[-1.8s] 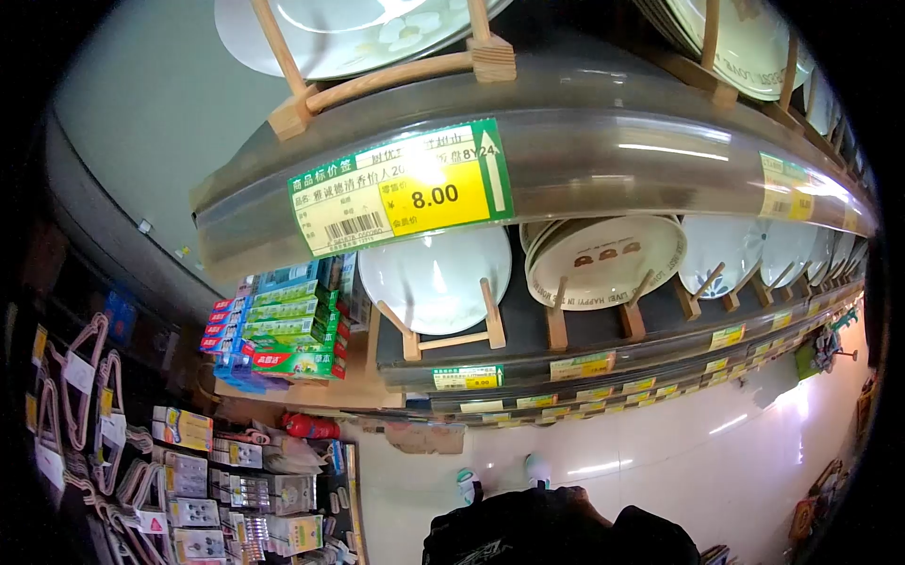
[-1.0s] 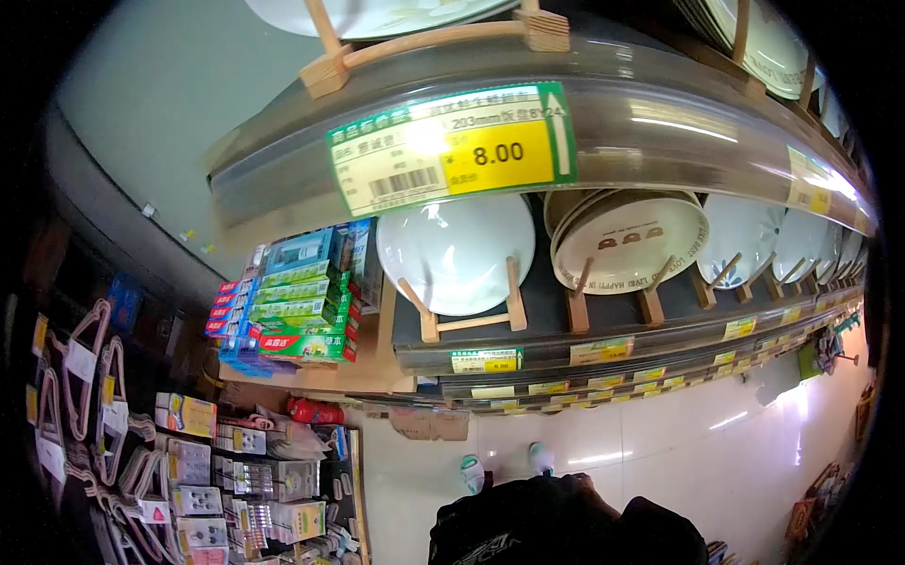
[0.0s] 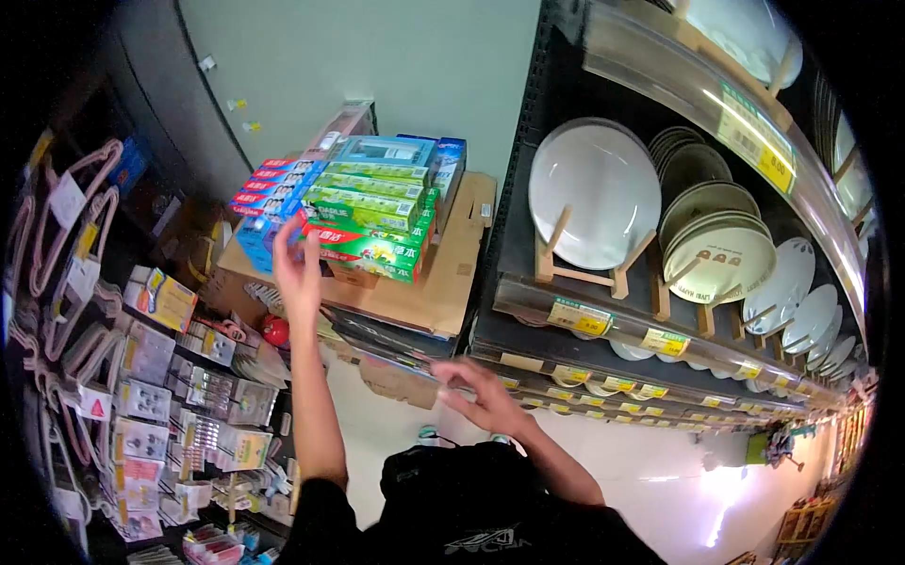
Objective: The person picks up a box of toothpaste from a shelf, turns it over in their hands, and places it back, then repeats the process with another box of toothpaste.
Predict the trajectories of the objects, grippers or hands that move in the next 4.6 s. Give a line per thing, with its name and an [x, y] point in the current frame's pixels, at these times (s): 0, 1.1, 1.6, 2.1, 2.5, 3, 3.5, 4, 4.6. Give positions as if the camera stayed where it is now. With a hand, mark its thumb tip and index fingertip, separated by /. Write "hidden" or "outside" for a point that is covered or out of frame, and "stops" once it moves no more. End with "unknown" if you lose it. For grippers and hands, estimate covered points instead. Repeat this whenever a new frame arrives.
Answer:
green Darlie toothpaste box: [361, 209] [367, 251] [389, 360] [366, 375] [336, 441] outside outside outside hidden
left hand: [315, 240]/[299, 222] [281, 279]/[276, 245] [304, 389]/[267, 349] [300, 434]/[249, 396] [302, 516]/[267, 504] outside unknown
right hand: [446, 398]/[441, 370] [412, 319]/[452, 254] [469, 374]/[500, 303] [438, 361]/[424, 285] [389, 393]/[344, 344] [270, 548]/[227, 494] outside unknown

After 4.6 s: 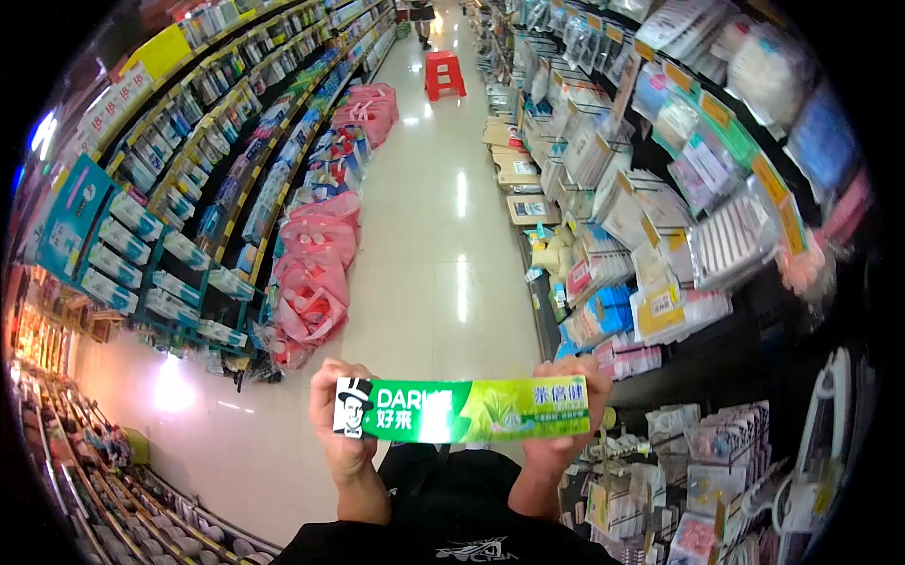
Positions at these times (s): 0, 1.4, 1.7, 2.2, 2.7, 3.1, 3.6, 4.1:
green Darlie toothpaste box: [461, 410] [352, 137] [345, 128] [331, 109] [310, 103] [322, 90] [358, 64] [362, 51]
left hand: [355, 446]/[341, 372] [317, 146]/[311, 130] [316, 128]/[311, 117] [304, 110]/[303, 101] [287, 107]/[287, 100] [302, 94]/[301, 90] [338, 64]/[338, 63] [344, 51]/[344, 51]
right hand: [553, 451]/[579, 367] [388, 141]/[406, 133] [383, 132]/[384, 134] [359, 114]/[365, 113] [331, 101]/[344, 102] [343, 86]/[350, 91] [380, 62]/[383, 70] [381, 47]/[387, 53]

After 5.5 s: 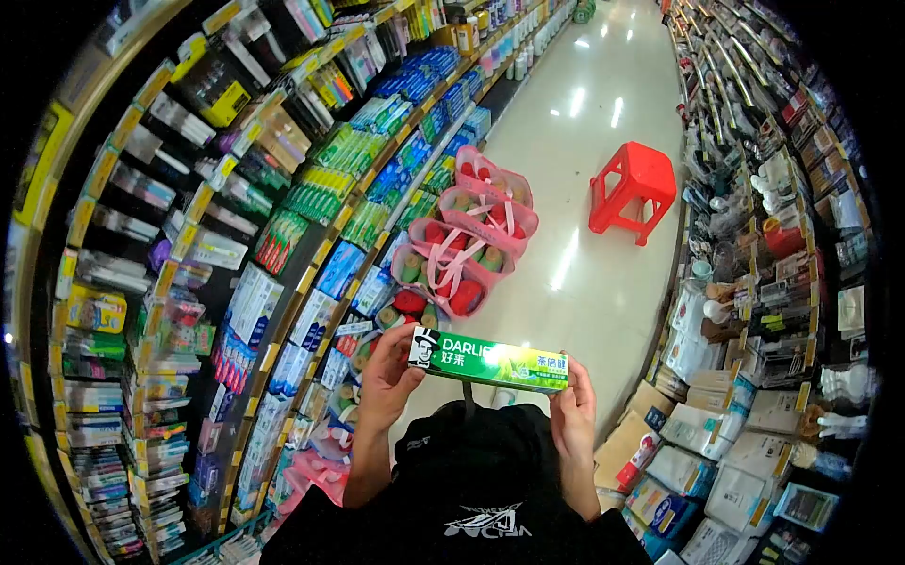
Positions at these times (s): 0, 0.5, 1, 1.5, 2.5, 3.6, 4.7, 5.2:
green Darlie toothpaste box: [489, 362] [541, 269] [510, 167] [443, 166] [353, 145] [347, 156] [343, 145] [343, 145]
left hand: [428, 368]/[415, 324] [488, 278]/[473, 254] [463, 182]/[446, 169] [422, 184]/[394, 183] [340, 147]/[327, 162] stops
right hand: [569, 389]/[563, 355] [605, 275]/[606, 246] [564, 161]/[561, 139] [474, 150]/[467, 132] [364, 128]/[352, 121] [350, 125]/[340, 121] [357, 130]/[351, 122] [357, 127]/[347, 118]

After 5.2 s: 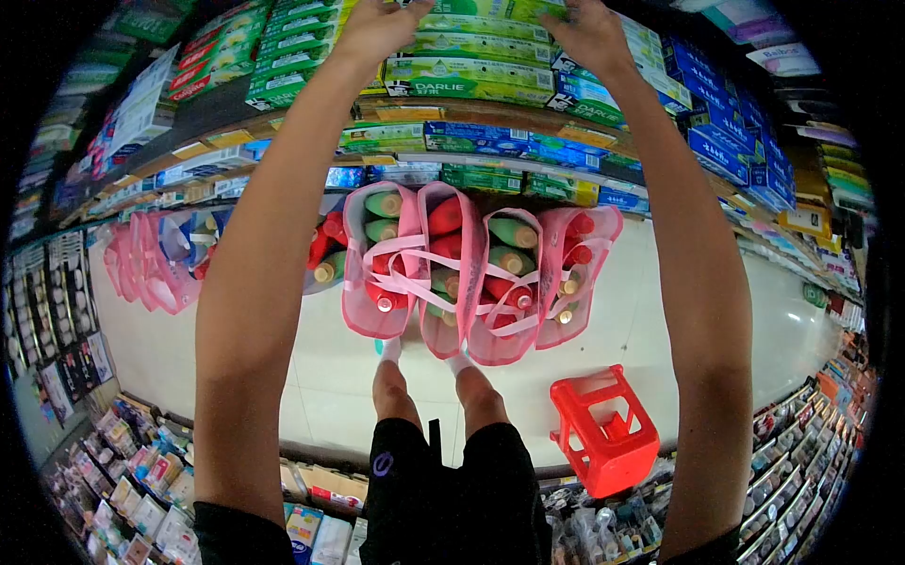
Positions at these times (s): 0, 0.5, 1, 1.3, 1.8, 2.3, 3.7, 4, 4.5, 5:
green Darlie toothpaste box: [484, 8] [474, 1] outside outside outside hidden hidden hidden hidden hidden
left hand: [426, 2]/outside outside [388, 175]/[373, 155] [385, 455]/[379, 446] [317, 474]/[325, 456] [297, 521]/[305, 514] [180, 449]/[192, 440] [161, 449]/[175, 443] [140, 424]/[149, 426] [120, 409]/[127, 411]
right hand: [552, 23]/outside [530, 15]/outside [559, 162]/[593, 130] [530, 485]/[535, 465] [456, 465]/[474, 445] [344, 460]/[357, 454] [205, 388]/[212, 376] [178, 389]/[187, 382] [107, 406]/[111, 397] [76, 380]/[78, 364]

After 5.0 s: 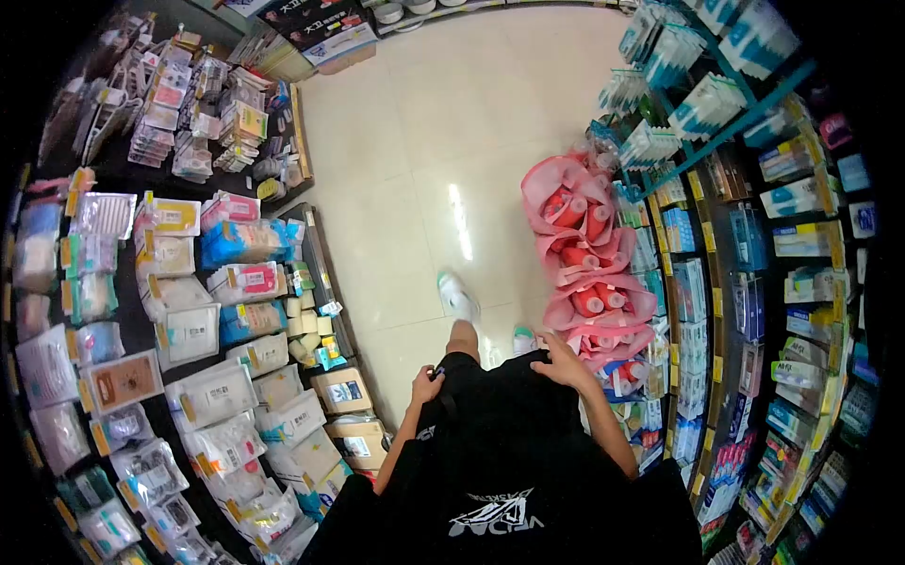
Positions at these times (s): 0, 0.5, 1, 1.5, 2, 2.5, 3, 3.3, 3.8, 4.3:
left hand: [443, 372]/[431, 365] [377, 230]/[385, 219] [363, 160]/[369, 146] [363, 101]/[369, 92] [317, 61]/[322, 51] [281, 52]/[287, 46] [300, 18]/[305, 14] outside outside outside
right hand: [530, 368]/[540, 333] [454, 276]/[460, 249] [394, 161]/[391, 152] [389, 92]/[383, 93] [346, 62]/[345, 60] [309, 55]/[308, 54] [320, 15]/[321, 14] outside outside outside

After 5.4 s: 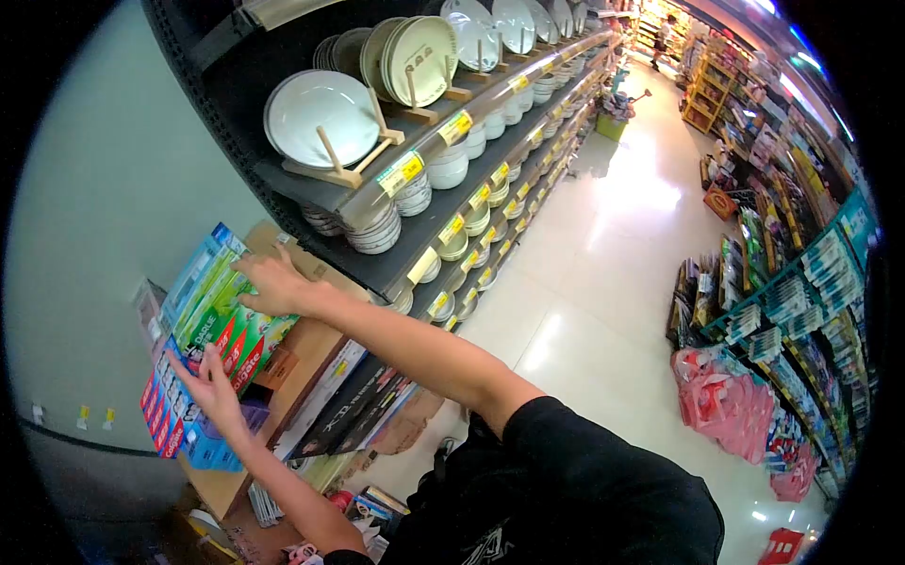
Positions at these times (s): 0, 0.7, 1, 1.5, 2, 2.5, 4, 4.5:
green Darlie toothpaste box: [218, 315] [219, 311] [342, 405] [384, 434] [423, 461] [418, 468] [711, 385] [741, 380]
left hand: [208, 348]/[172, 347] [179, 412]/[155, 383] [258, 509]/[197, 472] [309, 542]/[229, 485] [345, 526]/[257, 525] [306, 512]/[233, 479] [763, 412]/[760, 344] [787, 403]/[788, 349]
right hand: [246, 301]/[238, 263] [267, 300]/[279, 262] [427, 381]/[471, 357] [516, 504]/[535, 459] [571, 482]/[571, 486] [544, 502]/[554, 490] [790, 418]/[809, 374] [800, 420]/[818, 389]

